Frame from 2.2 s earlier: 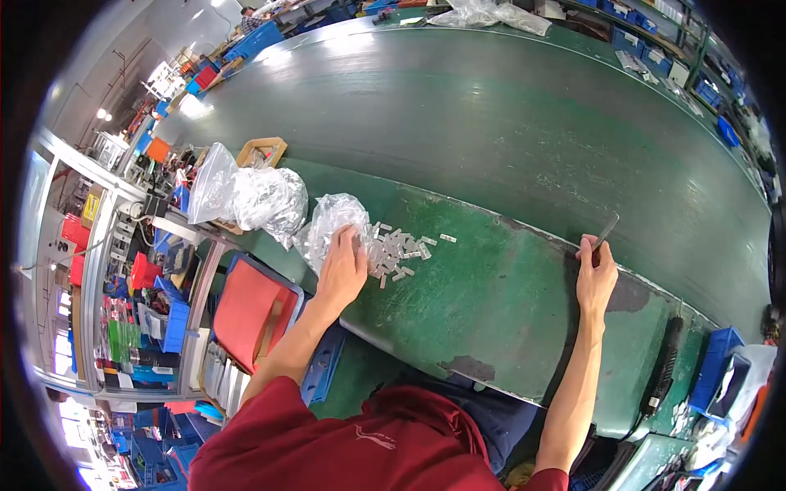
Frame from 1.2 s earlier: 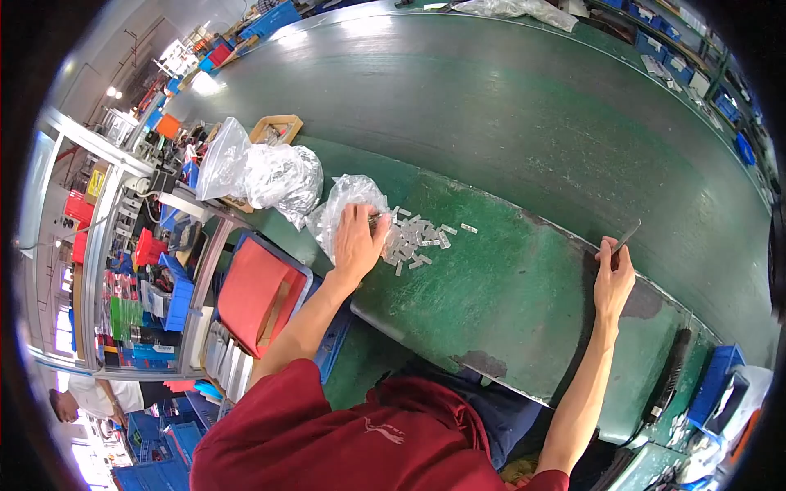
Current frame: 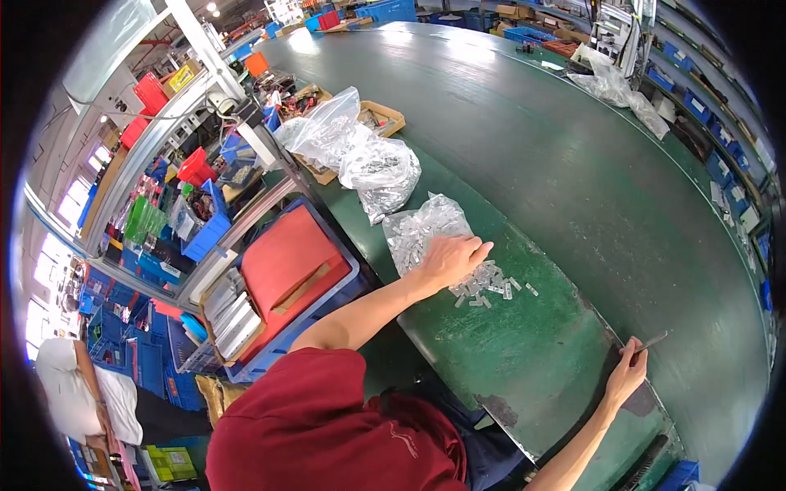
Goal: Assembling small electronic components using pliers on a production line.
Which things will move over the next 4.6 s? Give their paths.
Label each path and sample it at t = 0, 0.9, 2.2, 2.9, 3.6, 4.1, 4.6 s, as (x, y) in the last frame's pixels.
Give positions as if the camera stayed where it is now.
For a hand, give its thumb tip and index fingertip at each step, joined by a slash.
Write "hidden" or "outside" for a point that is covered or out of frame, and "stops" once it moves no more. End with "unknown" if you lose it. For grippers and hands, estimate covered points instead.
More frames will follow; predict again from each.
metal tweezers: (647, 345) (643, 341) (641, 324) (617, 315) (611, 311) hidden hidden
left hand: (487, 247)/(467, 253) (602, 344)/(602, 335) (606, 305)/(605, 301) (621, 307)/(618, 323) (614, 300)/(615, 310) (621, 313)/(614, 329) (608, 309)/(609, 322)
right hand: (631, 341)/(630, 340) (638, 331)/(626, 330) (634, 324)/(625, 325) (602, 329)/(591, 333) (604, 340)/(596, 342) (600, 341)/(587, 346) (568, 384)/(563, 382)

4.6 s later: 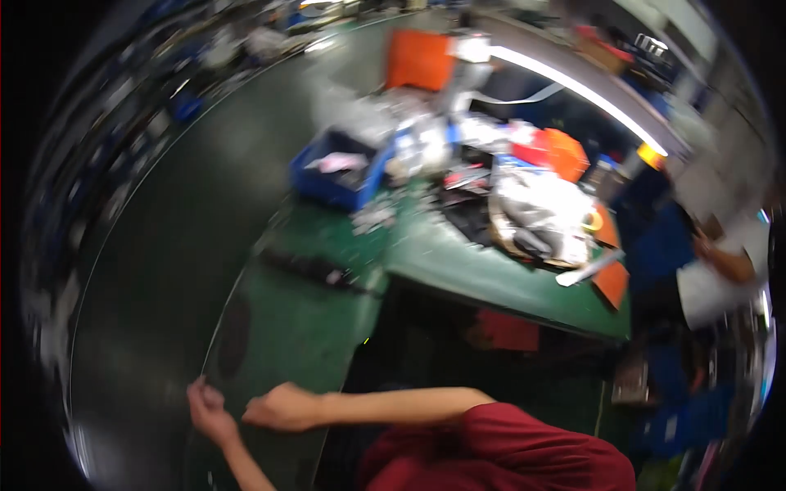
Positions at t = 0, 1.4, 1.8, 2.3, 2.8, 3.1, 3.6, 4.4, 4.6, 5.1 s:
metal tweezers: hidden (202, 392) (197, 394) (207, 392) (209, 390) (214, 394) (216, 366) (230, 356) stops
black corded electric screwdriver: (309, 270) (309, 270) (309, 270) (298, 241) (303, 268) (264, 256) (276, 271) (277, 270) (287, 270) (271, 265)
left hand: (186, 388)/(196, 378) (189, 388)/(205, 383) (192, 384)/(206, 380) (208, 379)/(215, 380) (221, 385)/(225, 389) (220, 386)/(224, 390) (221, 366)/(222, 381) (235, 362)/(235, 376) stops
right hand: (253, 416)/(257, 413) (413, 358)/(408, 355) (456, 348)/(453, 347) (433, 361)/(434, 366) (436, 340)/(427, 349) (407, 308)/(403, 322) (397, 347)/(395, 346) (420, 337)/(423, 331) (447, 325)/(450, 315) (286, 299)/(297, 259)

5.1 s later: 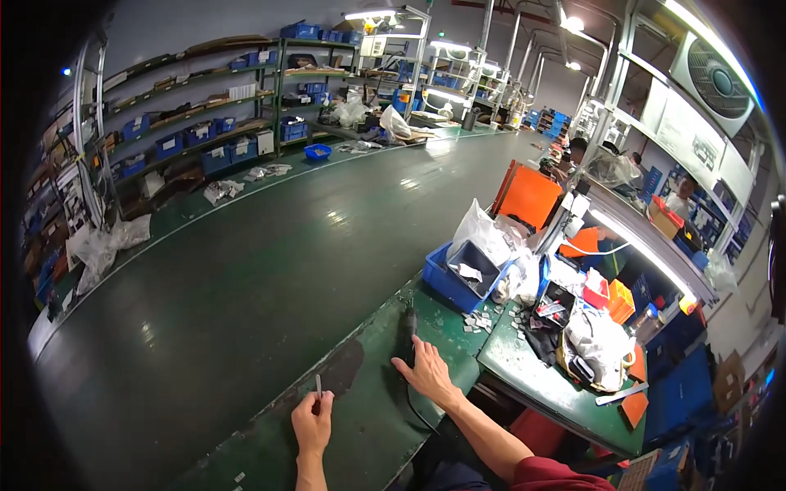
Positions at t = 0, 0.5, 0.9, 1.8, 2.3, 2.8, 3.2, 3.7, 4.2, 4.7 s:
metal tweezers: (319, 389) (317, 389) (314, 388) (253, 382) (296, 371) (291, 358) (344, 335) (388, 351) stops
black corded electric screwdriver: (410, 334) (436, 327) (429, 322) (437, 330) stops
left hand: (325, 395)/(322, 402) (322, 393)/(321, 399) (320, 390)/(320, 397) (269, 397)/(242, 382) (292, 398)/(283, 394) (292, 394)/(287, 388) (291, 383)/(294, 383) stops
right hand: (394, 363)/(413, 336) (437, 345)/(448, 323) (433, 341)/(440, 322) (261, 392)/(255, 383) (288, 373)/(286, 381) (287, 358)/(282, 369) (336, 344)/(329, 347) (379, 356)/(379, 353) stops

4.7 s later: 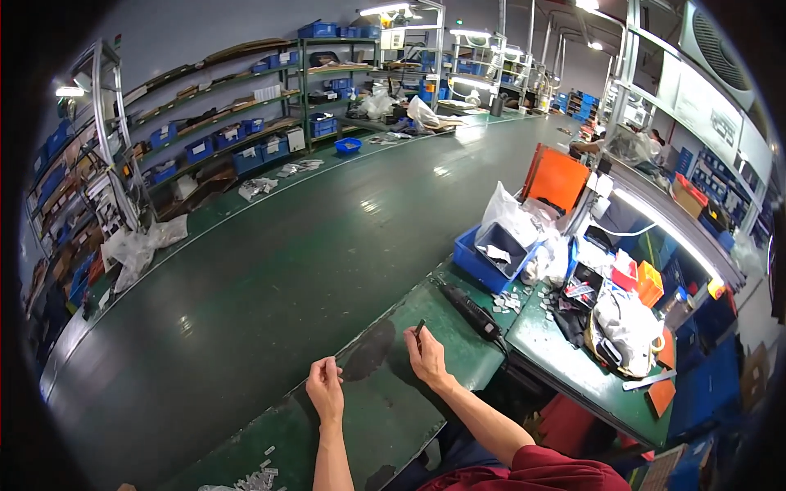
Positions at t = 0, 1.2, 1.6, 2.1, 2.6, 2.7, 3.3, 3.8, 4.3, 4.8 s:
left hand: (327, 360)/(332, 361) (282, 483)/outside (276, 483)/(238, 487) (282, 458)/(251, 445) outside/(240, 488) outside (225, 482)/outside (238, 490)/outside (247, 485)/outside outside
right hand: (407, 335)/(409, 336) (406, 321)/(404, 332) (407, 324)/(404, 334) (406, 324)/(403, 334) (407, 325)/(405, 335) (408, 323)/(406, 333) (408, 324)/(406, 333) (408, 323)/(406, 332) (409, 323)/(408, 334) (395, 338)/(395, 346)

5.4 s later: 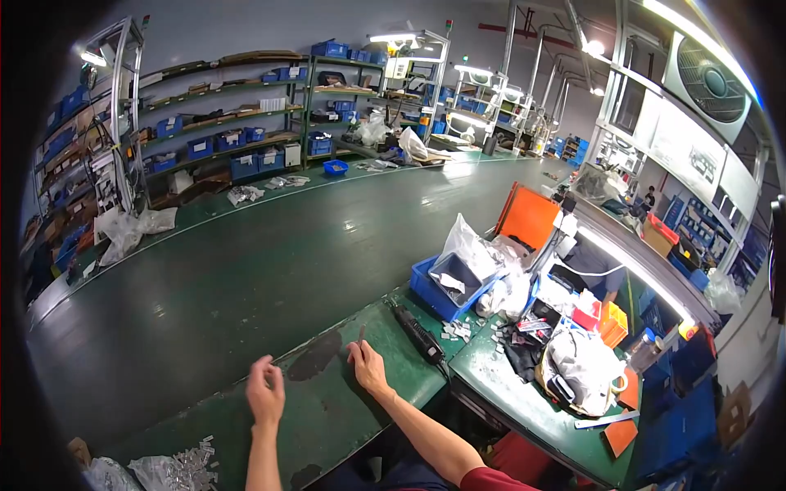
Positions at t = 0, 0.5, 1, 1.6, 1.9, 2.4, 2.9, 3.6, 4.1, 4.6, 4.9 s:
handful of small metal parts: hidden hidden hidden hidden hidden hidden hidden hidden (102, 472) (163, 461) (207, 447)
left hand: (275, 372)/(270, 363) (280, 377)/(271, 386) (302, 387)/(289, 395) (299, 389)/(282, 400) (233, 410)/(220, 423) (138, 479)/(134, 481) (142, 480)/(139, 479) (117, 480)/(112, 482) unknown

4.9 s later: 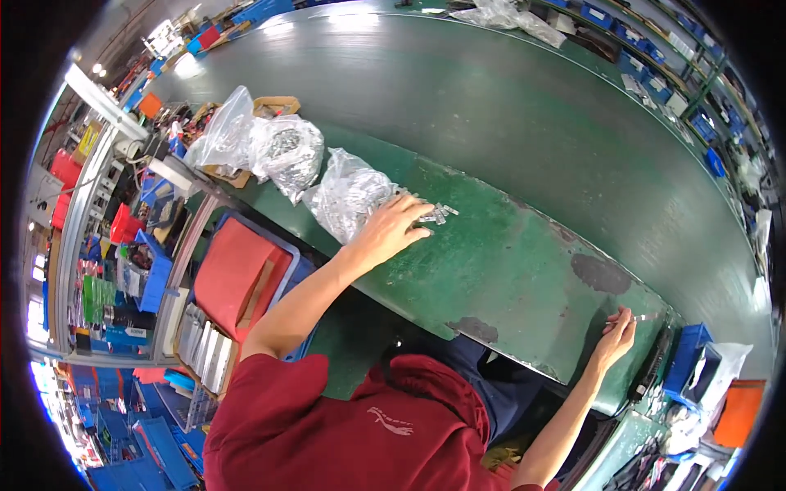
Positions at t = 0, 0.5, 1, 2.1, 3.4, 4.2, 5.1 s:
metal tweezers: (630, 319) (630, 321) (628, 320) (616, 312) (610, 307) (617, 314) (623, 318)
clear zip bag: (225, 134) (225, 134) (221, 132) (247, 130) hidden (242, 135) (244, 142)
left hand: (424, 230)/(428, 207) (435, 198)/(432, 188) (240, 138)/(230, 142) (524, 49)/(523, 40) (591, 74)/(591, 57) (345, 107)/(337, 90) (271, 142)/(258, 126)
right hand: (626, 311)/(615, 309) (625, 312)/(615, 310) (626, 313)/(615, 311) (610, 310)/(603, 311) (606, 302)/(599, 310) (608, 308)/(602, 309) (612, 309)/(603, 310)

